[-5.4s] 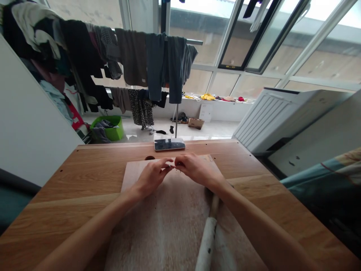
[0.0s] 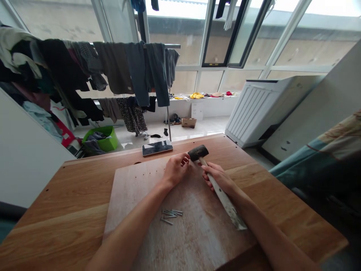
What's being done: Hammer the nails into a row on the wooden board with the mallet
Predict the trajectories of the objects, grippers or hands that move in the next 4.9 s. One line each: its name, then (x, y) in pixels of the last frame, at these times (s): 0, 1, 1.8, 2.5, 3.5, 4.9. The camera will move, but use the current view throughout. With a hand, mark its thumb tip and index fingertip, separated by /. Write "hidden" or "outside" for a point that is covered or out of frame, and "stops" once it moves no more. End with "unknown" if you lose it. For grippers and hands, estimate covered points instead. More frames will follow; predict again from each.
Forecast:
left hand: (187, 163)/(191, 160) (186, 164)/(189, 155) (186, 163)/(188, 155) (187, 163)/(188, 156) (178, 216)/(175, 216) (179, 164)/(179, 161)
right hand: (199, 166)/(202, 168) (200, 169)/(198, 168) (200, 168)/(197, 159) (199, 169)/(194, 161) (200, 168)/(196, 166) (196, 165)/(192, 158)

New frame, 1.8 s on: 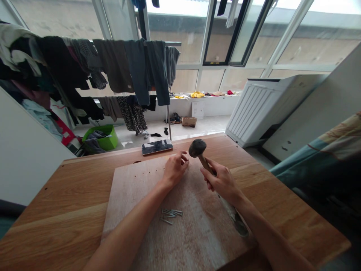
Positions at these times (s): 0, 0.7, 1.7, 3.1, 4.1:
black rubber mallet with white handle: (214, 179) (212, 180) (213, 183) (212, 179) (205, 184)
left hand: (187, 162)/(189, 154) (187, 162)/(189, 155) (178, 216)/(175, 215) (179, 163)/(179, 161) (178, 164)/(180, 158)
right hand: (200, 168)/(197, 159) (200, 168)/(195, 160) (201, 168)/(196, 165) (197, 164)/(193, 157) (191, 172)/(186, 165)

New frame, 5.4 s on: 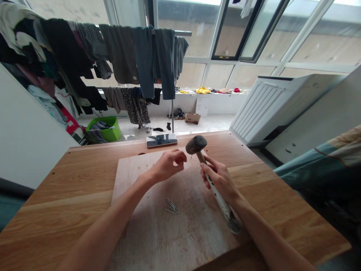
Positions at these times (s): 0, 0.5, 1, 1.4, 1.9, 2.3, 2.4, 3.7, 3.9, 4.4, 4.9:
black rubber mallet with white handle: (212, 178) (209, 181) (204, 183) (201, 184) (200, 184) (203, 180) (204, 180) (202, 182) (202, 182) (202, 182) (200, 179)
silver nail: (184, 162) (177, 157) (176, 158) stops
left hand: (182, 167)/(186, 166) (176, 157)/(178, 157) (175, 159)/(179, 157) (174, 160)/(179, 154) (174, 160)/(178, 154) (172, 174)/(174, 170) (170, 187)/(172, 184) (163, 162)/(166, 163) (164, 162)/(167, 164) (166, 162)/(169, 161) (167, 161)/(167, 162)
right hand: (200, 163)/(195, 157) (195, 166)/(192, 159) (192, 171)/(187, 158) (189, 171)/(186, 157) (188, 173)/(185, 159) (193, 169)/(191, 155) (193, 168)/(192, 155) (193, 169)/(191, 156) (192, 169)/(190, 156) (191, 170)/(190, 157) (188, 166)/(186, 152)

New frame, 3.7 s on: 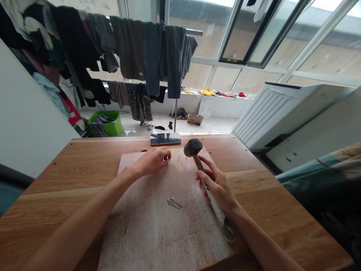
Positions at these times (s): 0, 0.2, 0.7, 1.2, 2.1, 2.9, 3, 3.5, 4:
black rubber mallet with white handle: (207, 184) (207, 184) (207, 184) (206, 181) (192, 187) (192, 188) (191, 187) (193, 186) (197, 184)
left hand: (166, 161)/(170, 162) (168, 161)/(171, 163) (170, 161)/(172, 160) (171, 160)/(171, 161) (171, 160)/(172, 161) (171, 161)/(172, 161) (171, 160)/(172, 161) (171, 161)/(170, 159) (174, 205)/(172, 206)
right hand: (198, 170)/(196, 157) (198, 170)/(195, 157) (197, 171)/(195, 157) (195, 167)/(192, 152) (185, 173)/(182, 157) (184, 174)/(181, 158) (184, 174)/(181, 158) (187, 173)/(184, 156) (192, 169)/(189, 154)

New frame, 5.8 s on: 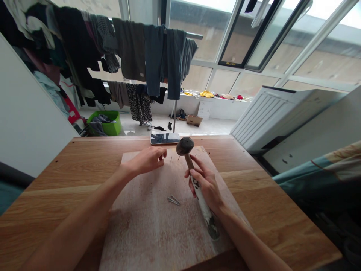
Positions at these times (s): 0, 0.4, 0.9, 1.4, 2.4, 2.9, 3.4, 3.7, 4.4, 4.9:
black rubber mallet with white handle: (196, 183) (193, 184) (186, 186) (185, 186) (195, 186) (202, 201) (209, 195) stops
silver nail: hidden hidden hidden hidden hidden hidden hidden (177, 198) (154, 158) (156, 159)
left hand: (161, 161)/(164, 160) (163, 161)/(163, 161) (165, 160)/(164, 160) (163, 161)/(164, 160) (165, 161)/(162, 157) (177, 186)/(175, 190) (173, 197)/(175, 198) (172, 199)/(170, 201) (151, 160)/(153, 163) (156, 161)/(158, 160)
right hand: (190, 169)/(188, 154) (185, 174)/(183, 156) (178, 175)/(174, 158) (176, 176)/(173, 160) (184, 169)/(179, 163) (185, 189)/(183, 189) (191, 180)/(191, 182) (192, 180)/(188, 178) stops

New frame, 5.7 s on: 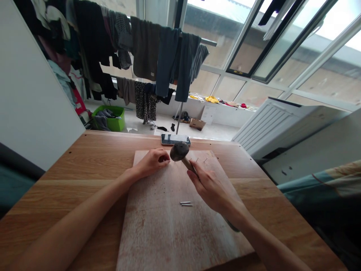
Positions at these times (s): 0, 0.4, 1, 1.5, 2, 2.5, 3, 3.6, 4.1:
black rubber mallet with white handle: (202, 182) (199, 184) (218, 199) (217, 204) (217, 203) (217, 203) (201, 184) (193, 184) (214, 200)
silver nail: (186, 202) (186, 202) (186, 202) (171, 178) (160, 157) (163, 159) (163, 159) (163, 160) hidden
left hand: (168, 161)/(169, 163) (166, 162)/(168, 163) (174, 168)/(171, 168) (179, 203)/(177, 204) (155, 163)/(156, 166) (162, 163)/(163, 164) (164, 162)/(163, 162) (162, 162)/(163, 163) (169, 160)/(162, 162)
right hand: (189, 171)/(185, 166) (186, 173)/(181, 168) (203, 187)/(196, 180) (205, 192)/(199, 184) (205, 192)/(199, 185) (205, 192)/(199, 185) (187, 173)/(183, 168) (179, 172)/(176, 167) (201, 190)/(195, 183)

